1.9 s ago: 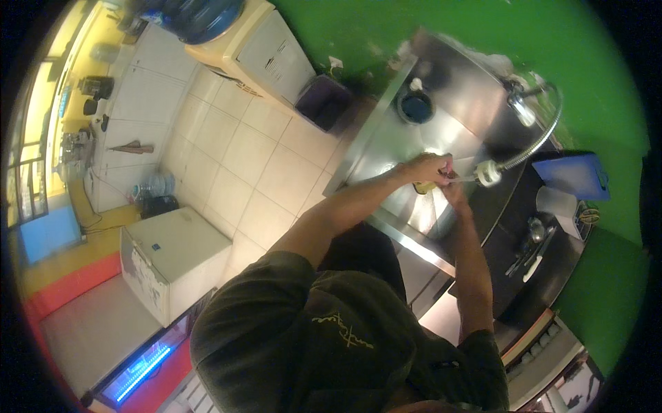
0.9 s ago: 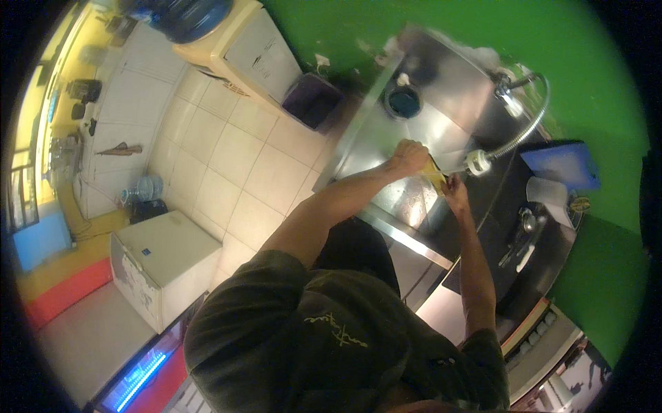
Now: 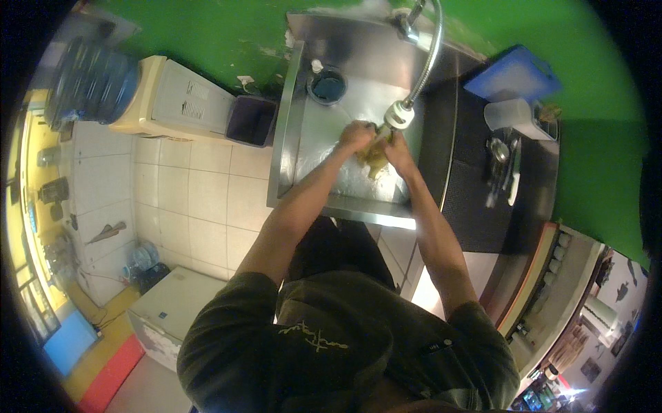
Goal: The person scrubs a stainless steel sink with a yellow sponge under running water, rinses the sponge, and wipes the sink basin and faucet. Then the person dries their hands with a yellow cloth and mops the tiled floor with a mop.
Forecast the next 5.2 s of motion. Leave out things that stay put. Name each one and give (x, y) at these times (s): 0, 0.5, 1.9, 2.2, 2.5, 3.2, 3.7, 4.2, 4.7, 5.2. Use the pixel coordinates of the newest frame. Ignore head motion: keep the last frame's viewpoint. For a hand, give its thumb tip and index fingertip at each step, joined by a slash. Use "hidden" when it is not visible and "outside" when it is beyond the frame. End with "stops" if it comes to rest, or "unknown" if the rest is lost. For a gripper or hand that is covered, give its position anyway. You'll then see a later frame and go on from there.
yellow sponge cloth with dark trim: (374, 155) (351, 146) (356, 147) (364, 150) (368, 148) (360, 152) (363, 158) (347, 140) (330, 126) (320, 161)
left hand: (372, 128)/(369, 132) (340, 143)/(335, 142) (355, 124)/(360, 113) (343, 123)/(334, 102) (345, 158)/(337, 147) (354, 132)/(369, 134) (388, 154)/(379, 144) (348, 115)/(368, 109) (314, 106)/(333, 94) (322, 150)/(332, 139)
right hand: (381, 135)/(379, 131) (356, 139)/(356, 135) (364, 142)/(371, 144) (371, 144)/(376, 143) (384, 137)/(378, 135) (374, 158)/(374, 162) (372, 162)/(373, 168) (359, 102)/(359, 100) (350, 110)/(337, 98) (354, 137)/(348, 136)

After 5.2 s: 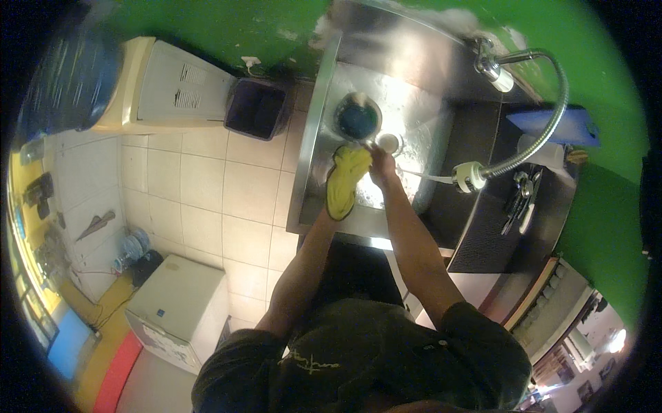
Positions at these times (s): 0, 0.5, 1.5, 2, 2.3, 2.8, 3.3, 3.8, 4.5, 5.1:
yellow sponge cloth with dark trim: (346, 179) (381, 166) (384, 164) (386, 163) (398, 157) (384, 154) hidden hidden hidden hidden
left hand: (350, 167)/(361, 154) (397, 158)/(401, 154) (391, 147)/(387, 140) (383, 137)/(382, 135) (397, 148)/(387, 145) (383, 137)/(376, 135) (384, 152)/(377, 144) (391, 144)/(379, 138) (385, 152)/(381, 145) (394, 146)/(390, 143)
right hand: (378, 144)/(369, 140) (413, 155)/(393, 150) (404, 150)/(395, 153) (408, 154)/(396, 150) (415, 156)/(399, 149) (391, 146)/(377, 154) (399, 142)/(394, 143) (403, 141)/(389, 136) (393, 152)/(387, 155) (398, 151)/(391, 145)

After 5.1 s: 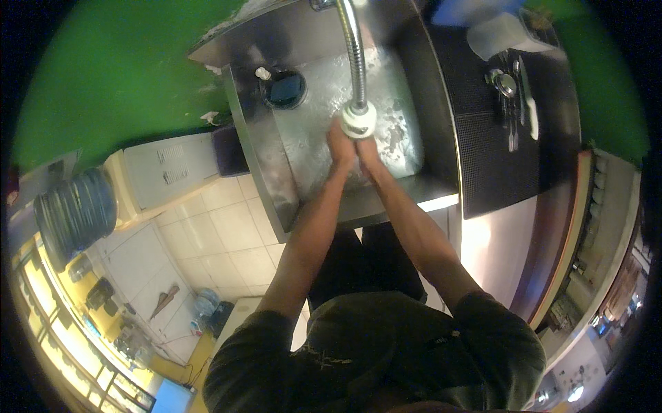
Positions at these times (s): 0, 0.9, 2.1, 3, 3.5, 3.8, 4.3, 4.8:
yellow sponge cloth with dark trim: hidden (355, 149) hidden (363, 134) (394, 122) (371, 132) (357, 130) (344, 129)
left hand: (348, 121)/(344, 120) (342, 119)/(346, 128) (347, 138)/(346, 133) (356, 131)/(352, 118) (379, 124)/(368, 116) (362, 120)/(354, 117) (363, 122)/(354, 114) (347, 112)/(368, 108)
right hand: (355, 123)/(351, 120) (347, 124)/(348, 125) (334, 118)/(330, 115) (369, 122)/(361, 111) (401, 114)/(403, 108) (379, 113)/(376, 107) (372, 124)/(359, 130) (359, 118)/(357, 112)

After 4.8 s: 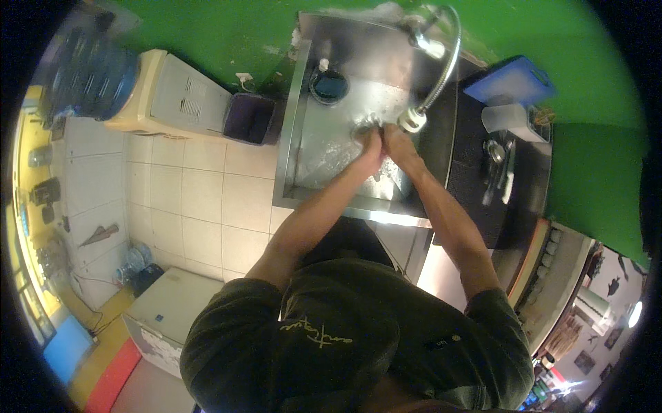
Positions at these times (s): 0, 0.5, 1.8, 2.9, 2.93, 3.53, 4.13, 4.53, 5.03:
yellow sponge cloth with dark trim: (366, 136) (374, 136) (416, 163) (384, 148) (383, 148) (377, 138) (371, 128) hidden hidden
left hand: (374, 125)/(391, 130) (382, 125)/(392, 130) (399, 132)/(401, 132) (370, 126)/(390, 134) (371, 125)/(388, 132) (390, 114)/(383, 121) (383, 115)/(382, 123) (385, 115)/(389, 118) (381, 123)/(382, 127)
right hand: (383, 133)/(382, 128) (396, 143)/(397, 142) (432, 180)/(434, 176) (403, 127)/(402, 125) (400, 135)/(400, 131) (372, 146)/(373, 138) (371, 149)/(390, 134) (370, 149)/(371, 142) (367, 148)/(378, 137)

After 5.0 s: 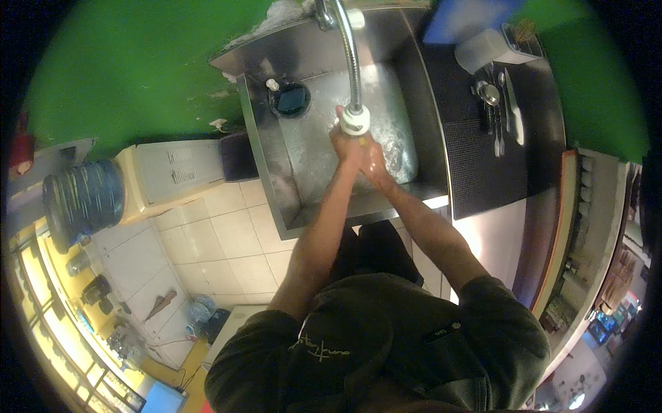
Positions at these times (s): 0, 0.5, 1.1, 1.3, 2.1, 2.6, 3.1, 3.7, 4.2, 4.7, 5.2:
yellow sponge cloth with dark trim: hidden hidden (363, 137) (355, 134) (330, 125) (345, 146) (356, 140) (345, 141) (344, 129) (355, 133) (350, 125)
left hand: (351, 117)/(355, 120) (341, 107)/(350, 112) (354, 107)/(354, 113) (333, 113)/(345, 116) (334, 121)/(336, 122) (349, 138)/(342, 131) (354, 145)/(351, 130) (339, 141)/(333, 125) (338, 135)/(331, 120) (363, 149)/(357, 134) (363, 124)/(366, 129)
right hand: (349, 148)/(356, 131) (353, 142)/(369, 119) (357, 144)/(361, 126) (353, 144)/(361, 124) (334, 138)/(337, 124) (350, 132)/(351, 125) (364, 150)/(360, 126) (349, 142)/(346, 126) (356, 141)/(357, 119) (357, 138)/(354, 115) (369, 139)/(375, 126)

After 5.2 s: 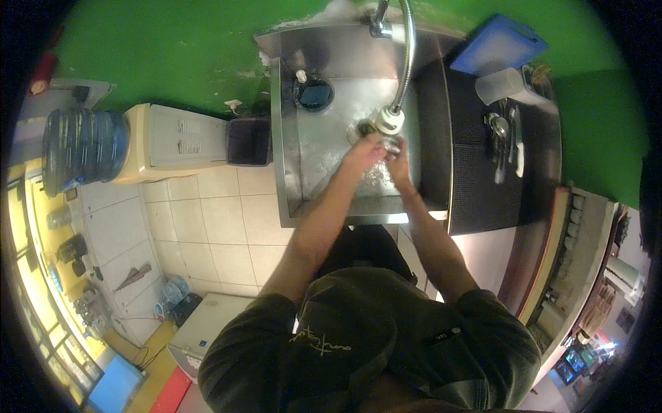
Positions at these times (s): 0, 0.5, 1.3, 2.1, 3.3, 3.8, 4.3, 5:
left hand: (379, 131)/(381, 137) (378, 135)/(375, 140) (377, 124)/(383, 127) (368, 143)/(363, 141) (383, 137)/(370, 123) (363, 159)/(364, 150) (381, 145)/(380, 136) (374, 152)/(372, 155)
right hand: (382, 147)/(390, 136) (370, 143)/(368, 133) (358, 152)/(373, 140) (379, 156)/(376, 149) (353, 139)/(358, 137) (347, 140)/(344, 140) (386, 162)/(390, 150) (370, 145)/(370, 139)

